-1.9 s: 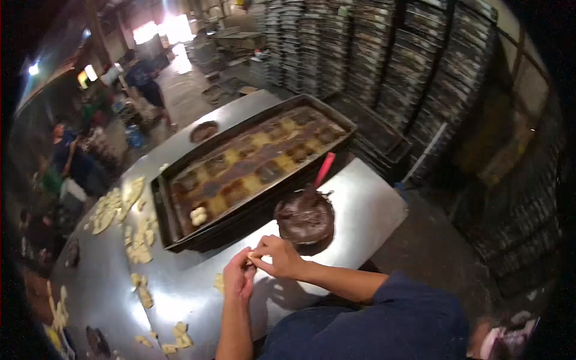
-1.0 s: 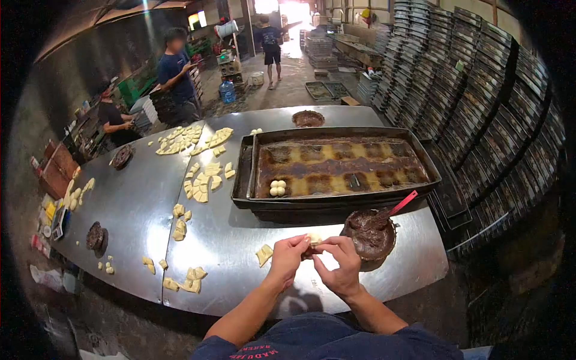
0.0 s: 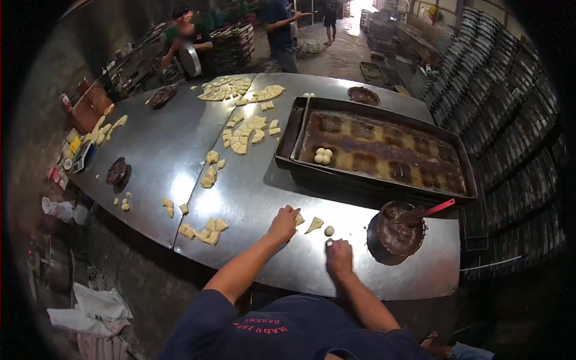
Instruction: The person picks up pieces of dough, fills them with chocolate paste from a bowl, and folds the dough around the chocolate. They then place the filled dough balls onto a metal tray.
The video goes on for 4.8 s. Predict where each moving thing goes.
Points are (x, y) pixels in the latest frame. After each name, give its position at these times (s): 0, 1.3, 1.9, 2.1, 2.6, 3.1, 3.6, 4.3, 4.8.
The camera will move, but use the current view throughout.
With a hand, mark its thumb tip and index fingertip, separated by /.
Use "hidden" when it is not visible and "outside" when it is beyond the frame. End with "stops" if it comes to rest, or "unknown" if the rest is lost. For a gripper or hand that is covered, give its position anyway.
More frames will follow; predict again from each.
small round dough ball: (331, 243) (343, 275) (332, 220) stops
pale dough piece: (297, 219) (248, 235) (261, 245) (305, 239) (268, 248) (380, 233) (389, 231) (357, 226) (341, 232)
small oblong dough scrap: hidden hidden hidden (310, 233) (285, 193) stops
left hand: (297, 222)/(300, 211) (236, 235)/(237, 231) (261, 242)/(263, 236) (304, 237)/(309, 233) (270, 250)/(267, 243) (373, 215)/(371, 227) (361, 220)/(369, 232) (356, 213)/(357, 214) (337, 226)/(343, 223)
right hand: (330, 250)/(330, 246) (339, 273)/(342, 270) (326, 225)/(329, 218) (319, 222)/(317, 220) (298, 234)/(298, 224) (401, 216)/(386, 230) (390, 237)/(388, 232) (361, 231)/(363, 226) (362, 238)/(362, 226)

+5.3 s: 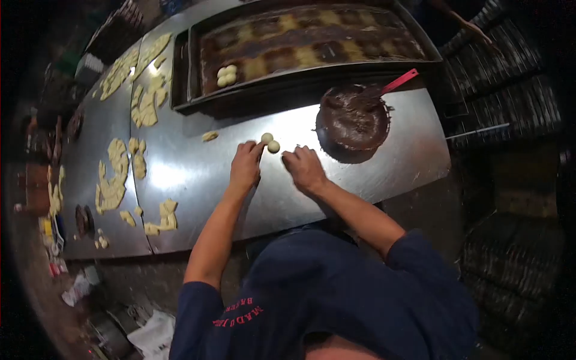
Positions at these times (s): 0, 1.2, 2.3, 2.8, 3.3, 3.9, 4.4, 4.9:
pale dough piece: (293, 156) (281, 134) (276, 130) stops
triangular dough piece: (255, 148) (243, 176) (339, 125) (327, 132) (330, 137) (303, 143) (336, 191) hidden
pale dough piece: hidden hidden hidden hidden hidden hidden (159, 212) (170, 205)
left hand: (259, 156)/(263, 144) (256, 179)/(253, 170) (297, 125)/(319, 134) (306, 108)/(326, 119) (313, 132)/(316, 127) (289, 141)/(300, 139) (254, 199)/(255, 190) (178, 206)/(176, 204)
right hand: (291, 163)/(286, 156) (280, 131)/(280, 127) (344, 128)/(338, 123) (336, 118)/(333, 123) (329, 144)/(339, 133) (309, 163)/(306, 154) (326, 193)/(318, 181) (309, 182)/(306, 176)

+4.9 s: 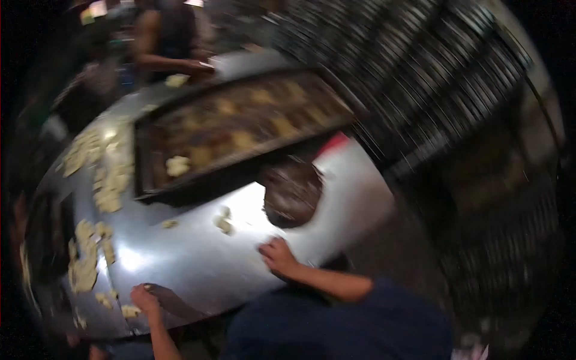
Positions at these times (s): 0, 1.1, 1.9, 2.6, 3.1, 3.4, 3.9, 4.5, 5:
small round dough ball: (227, 229) (227, 229) (223, 189) (221, 154) stops
small round dough ball: (220, 222) (220, 222) (218, 182) (219, 147) stops
pale dough piece: (225, 213) (225, 213) (225, 177) (226, 145) stops
triangular dough piece: hidden (270, 244) (237, 233) (231, 185) (228, 150) stops
pale dough piece: (144, 288) (197, 267) (194, 263) (190, 262) (197, 272) (254, 245) (275, 253) (278, 210) (253, 229)
left hand: (152, 289)/(149, 287) (203, 267)/(200, 257) (201, 264)/(199, 257) (203, 268)/(200, 257) (206, 268)/(202, 263) (254, 237)/(251, 232) (243, 221)/(266, 233) (250, 200)/(268, 204) (236, 212)/(239, 207)
right hand: (267, 255)/(263, 250) (263, 252)/(265, 248) (233, 240)/(230, 236) (219, 150)/(202, 142) (231, 210)/(226, 202) (251, 220)/(257, 223) (274, 240)/(272, 245) (281, 200)/(272, 202) (255, 229)/(257, 214)

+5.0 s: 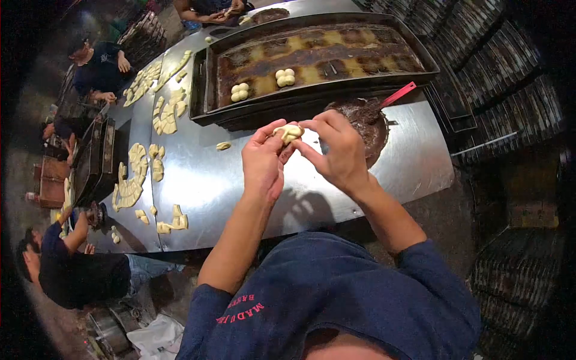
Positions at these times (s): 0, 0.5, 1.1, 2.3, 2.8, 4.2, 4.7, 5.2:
pale dough piece: (289, 133) (280, 134) (314, 188) (313, 197) hidden hidden hidden hidden
pale dough piece: (182, 221) (182, 221) (182, 221) (228, 196) (242, 181) (302, 144) (272, 160) (260, 165)
left hand: (282, 128)/(288, 125) (268, 136)/(279, 128) (199, 213)/(190, 216) (242, 200)/(239, 191) (249, 185)/(248, 178) (287, 131)/(301, 137) (279, 140)/(286, 135) (268, 159)/(277, 148)
right hand: (298, 146)/(303, 131) (285, 148)/(285, 137) (306, 191)/(302, 182) (306, 197)/(306, 194) (255, 160)/(259, 160) (316, 134)/(317, 131) (288, 158)/(290, 150) (280, 166)/(274, 155)

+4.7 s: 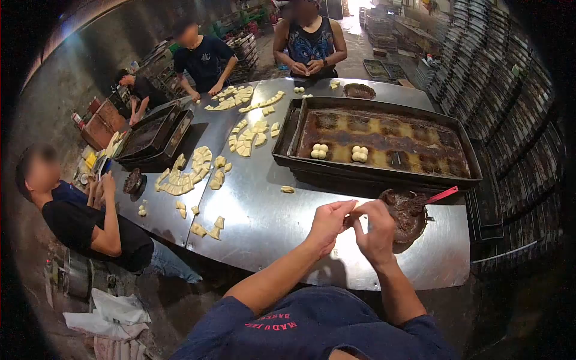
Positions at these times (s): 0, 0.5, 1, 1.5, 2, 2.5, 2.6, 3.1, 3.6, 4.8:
pale dough piece: (349, 214) (338, 217) (334, 236) (350, 234) (352, 259) (338, 251) (332, 215) hidden hidden hidden
pale dough piece: (214, 233) (214, 233) (214, 231) (291, 258) (282, 234) (273, 236) (273, 236) (279, 246) (372, 221) (358, 193)
left hand: (351, 203)/(355, 201) (336, 214)/(344, 209) (223, 232)/(214, 228) (286, 250)/(287, 249) (285, 241)/(283, 234) (279, 241)/(280, 234) (280, 241)/(280, 234) (279, 246)/(280, 239) (366, 180)/(372, 214) (350, 184)/(352, 185)
right hand: (354, 218)/(359, 213) (348, 222)/(347, 212) (333, 241)/(332, 235) (343, 241)/(343, 238) (345, 260)/(345, 256) (335, 246)/(337, 243) (332, 217)/(334, 214) (324, 213)/(329, 206) (383, 207)/(373, 215) (363, 203)/(368, 192)

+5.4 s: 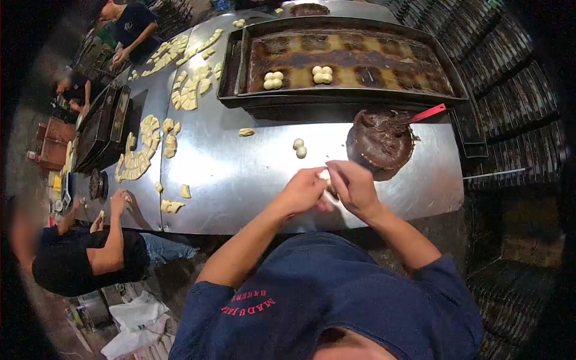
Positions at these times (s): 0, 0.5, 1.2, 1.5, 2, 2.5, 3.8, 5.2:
small oblong dough scrap: (247, 131) (249, 139) (258, 177) (262, 180) (284, 164) (336, 184) (360, 143) (316, 172)
pale dough piece: (326, 176) (333, 171) (332, 169) (318, 172) (308, 139) stops
small square dough piece: (185, 191) (185, 191) (185, 191) (185, 191) (185, 191) (185, 191) (185, 191) (251, 179)
left hand: (319, 170)/(326, 163) (254, 144)/(254, 137) (269, 180)/(266, 175) (273, 186)/(271, 177) (286, 162)/(287, 159) (316, 141)/(337, 163) (351, 138)/(355, 133) (251, 180)/(247, 169)
right hand: (337, 175)/(335, 163) (323, 177)/(323, 172) (326, 178)/(326, 173) (317, 172)/(319, 167) (291, 141)/(296, 148) (351, 170)/(345, 179) (361, 157)/(367, 147) (313, 180)/(312, 173)

